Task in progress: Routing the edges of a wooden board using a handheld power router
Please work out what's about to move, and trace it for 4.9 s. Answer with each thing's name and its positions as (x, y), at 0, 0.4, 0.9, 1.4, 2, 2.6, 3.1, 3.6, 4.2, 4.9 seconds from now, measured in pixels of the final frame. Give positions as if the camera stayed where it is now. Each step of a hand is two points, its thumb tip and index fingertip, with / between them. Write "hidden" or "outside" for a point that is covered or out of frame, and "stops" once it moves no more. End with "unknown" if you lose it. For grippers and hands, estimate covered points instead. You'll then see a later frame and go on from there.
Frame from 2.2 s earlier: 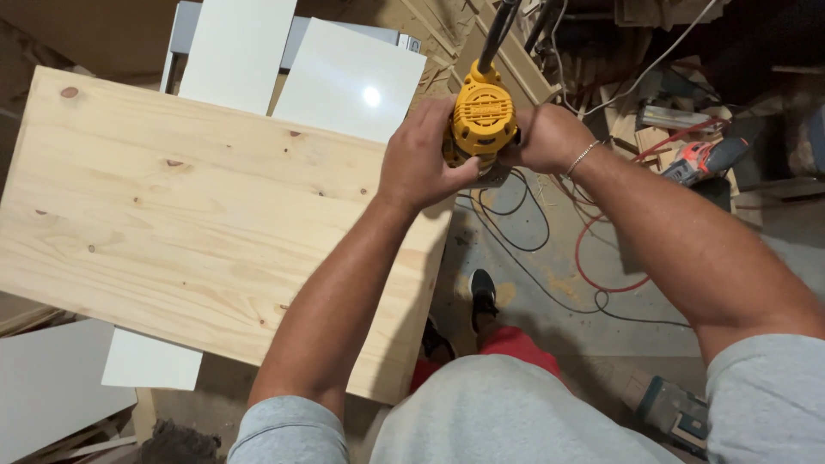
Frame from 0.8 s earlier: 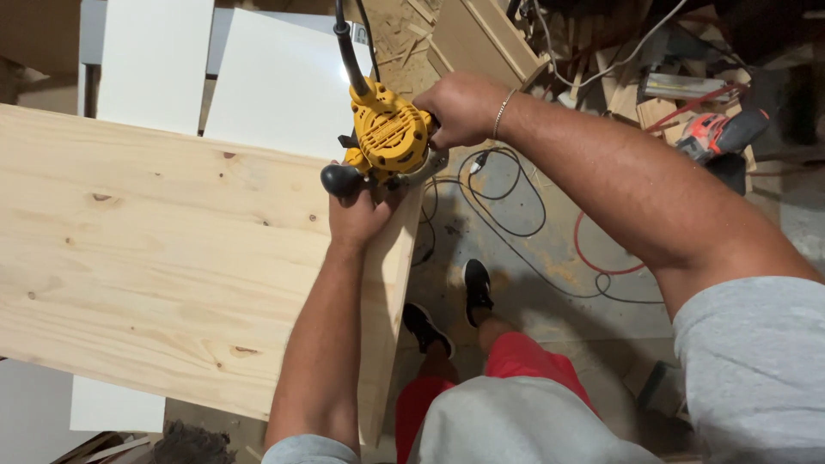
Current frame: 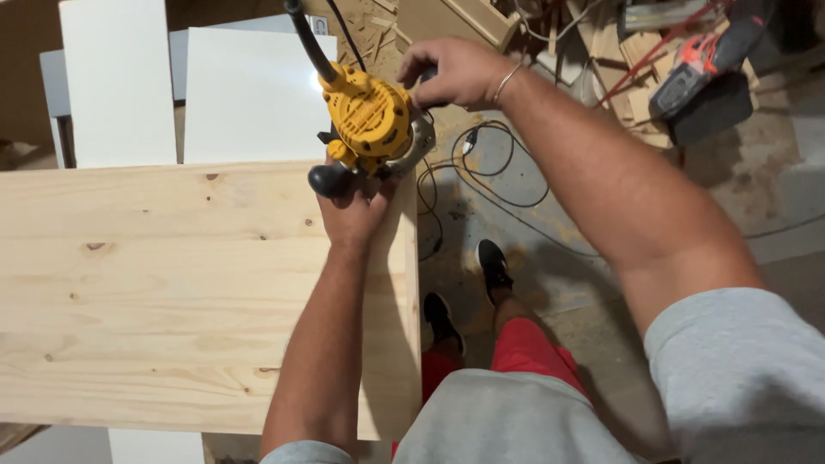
yellow corded plunge router: (370, 122) (370, 129) (365, 127) (355, 129) (355, 133) (365, 132) (372, 134) (379, 133) (376, 132) (361, 129)
left hand: (394, 178)/(350, 147) (391, 181)/(359, 153) (389, 184)/(367, 169) (382, 188)/(361, 186) (377, 195)/(364, 210) (385, 196)/(369, 188) (397, 193)/(378, 197) (400, 192)/(384, 198) (398, 193)/(383, 196) (391, 192)/(380, 198)
right hand: (415, 105)/(401, 83) (414, 98)/(417, 77) (409, 98)/(414, 77) (401, 99)/(404, 77) (403, 104)/(405, 81) (414, 105)/(417, 83) (421, 105)/(425, 83) (431, 106)/(433, 85) (434, 111)/(441, 81) (427, 146)/(429, 140)

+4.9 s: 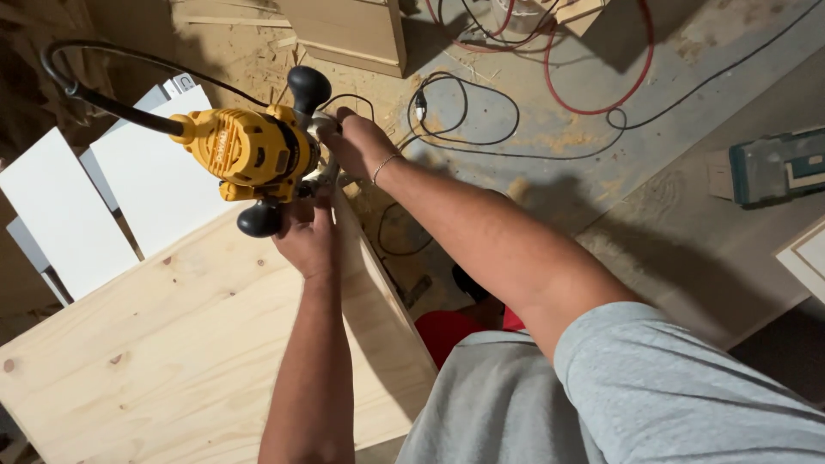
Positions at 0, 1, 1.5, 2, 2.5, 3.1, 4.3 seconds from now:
yellow corded plunge router: (255, 152) (255, 151) (259, 149) (267, 152) (272, 158) (286, 180) (345, 259)
left hand: (321, 194)/(315, 205) (321, 196)/(311, 203) (319, 191)/(303, 194) (323, 194)/(308, 206) (324, 204)/(313, 214) (331, 221)/(320, 226) (365, 269)/(336, 260)
right hand: (322, 135)/(329, 128) (328, 135)/(333, 137) (329, 128)/(336, 137) (335, 131)/(347, 147) (338, 139)/(351, 153) (346, 160)/(358, 175) (398, 237)/(409, 263)

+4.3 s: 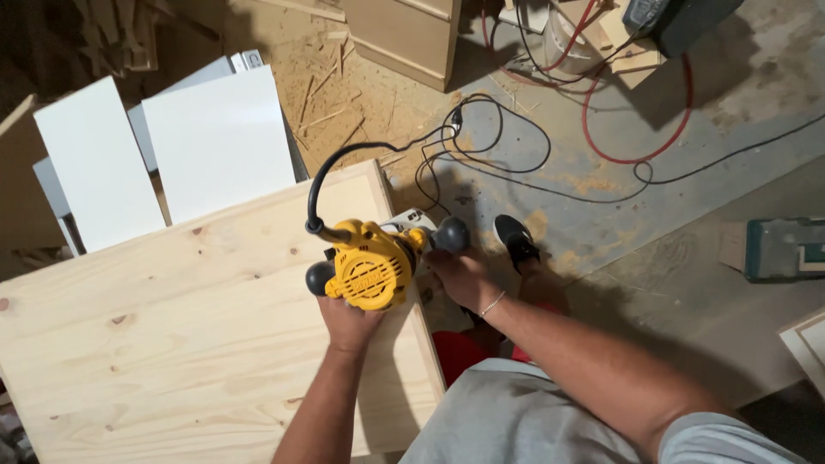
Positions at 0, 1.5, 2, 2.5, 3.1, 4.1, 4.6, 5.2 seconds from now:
yellow corded plunge router: (375, 264) (403, 236) (406, 219) (403, 204) (403, 198) (410, 188) (399, 179) (394, 163)
left hand: (393, 278)/(367, 264) (394, 273)/(370, 248) (395, 269)/(373, 254) (392, 257)/(366, 229) (395, 249)/(372, 228) (398, 257)/(370, 232) (392, 247)/(360, 215) (387, 229)/(355, 199)
right hand: (429, 252)/(436, 280) (379, 287)/(405, 259) (392, 283)/(402, 220) (395, 274)/(395, 213) (386, 263)/(398, 208) (404, 285)/(408, 268) (399, 287)/(401, 277) (395, 290)/(396, 274)

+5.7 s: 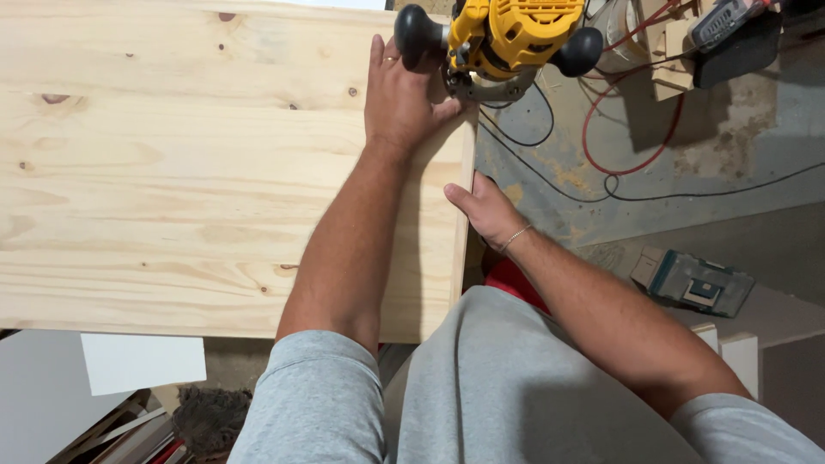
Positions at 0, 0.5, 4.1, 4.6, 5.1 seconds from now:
yellow corded plunge router: (516, 35) (521, 24) (493, 56) (495, 51) (486, 44)
right hand: (445, 187)/(441, 176) (448, 184)/(445, 172) (524, 30)/(517, 45) (527, 22)/(520, 40) (525, 20)/(520, 41)

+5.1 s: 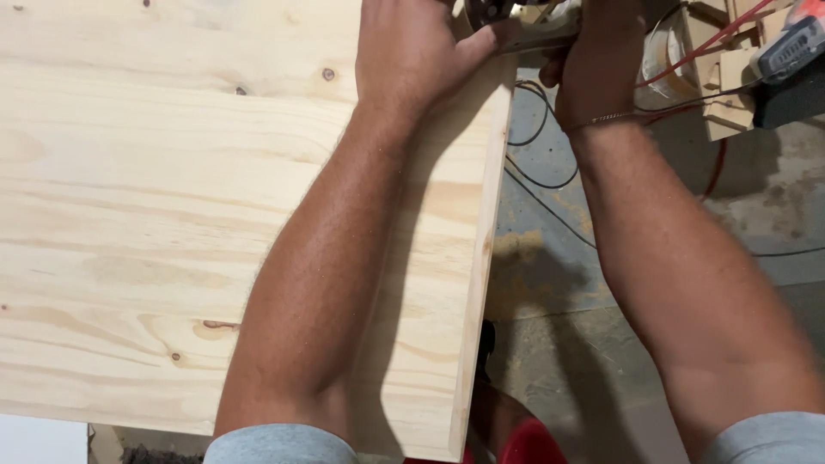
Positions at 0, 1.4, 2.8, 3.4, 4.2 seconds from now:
yellow corded plunge router: (526, 19) (537, 6) (530, 16) (525, 83) (513, 206)
left hand: (504, 26)/outside (506, 25)/(469, 18) (488, 98)/(438, 112) (479, 165)/(444, 161) (459, 270)/(427, 272)
right hand: outside/(576, 17) (592, 8)/(572, 38) (417, 392)/(419, 374) (419, 384)/(423, 367) (420, 375)/(429, 362)

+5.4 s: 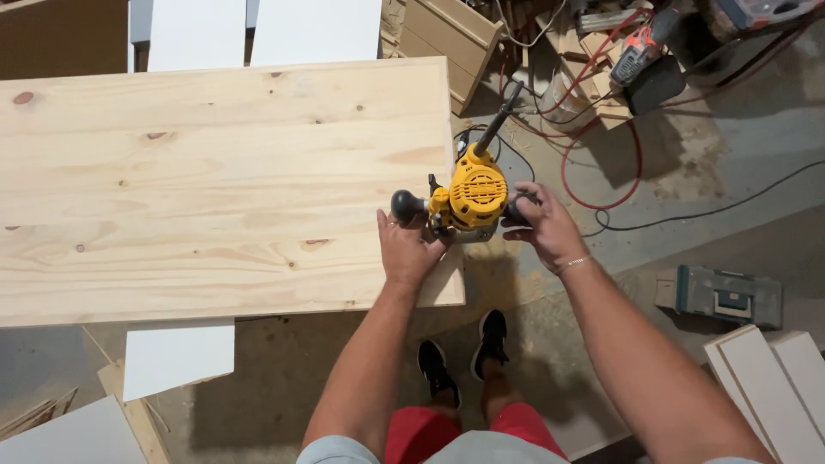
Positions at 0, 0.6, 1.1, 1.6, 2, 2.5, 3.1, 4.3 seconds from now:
yellow corded plunge router: (473, 197) (475, 209) (477, 256) (479, 333) (583, 357) (625, 299) (634, 250) (624, 210)
left hand: (453, 235)/(434, 220) (428, 260)/(422, 224) (429, 244)/(431, 212) (433, 244)/(423, 210) (460, 320)/(477, 286) (463, 290)/(442, 297) (462, 299)/(445, 311) (661, 238)/(613, 174)
right hand: (519, 199)/(518, 188) (510, 215)/(509, 211) (516, 258)/(515, 251) (519, 331)/(521, 320) (610, 356)/(601, 364) (650, 311)/(650, 318) (660, 275)/(666, 274) (636, 242)/(638, 243)

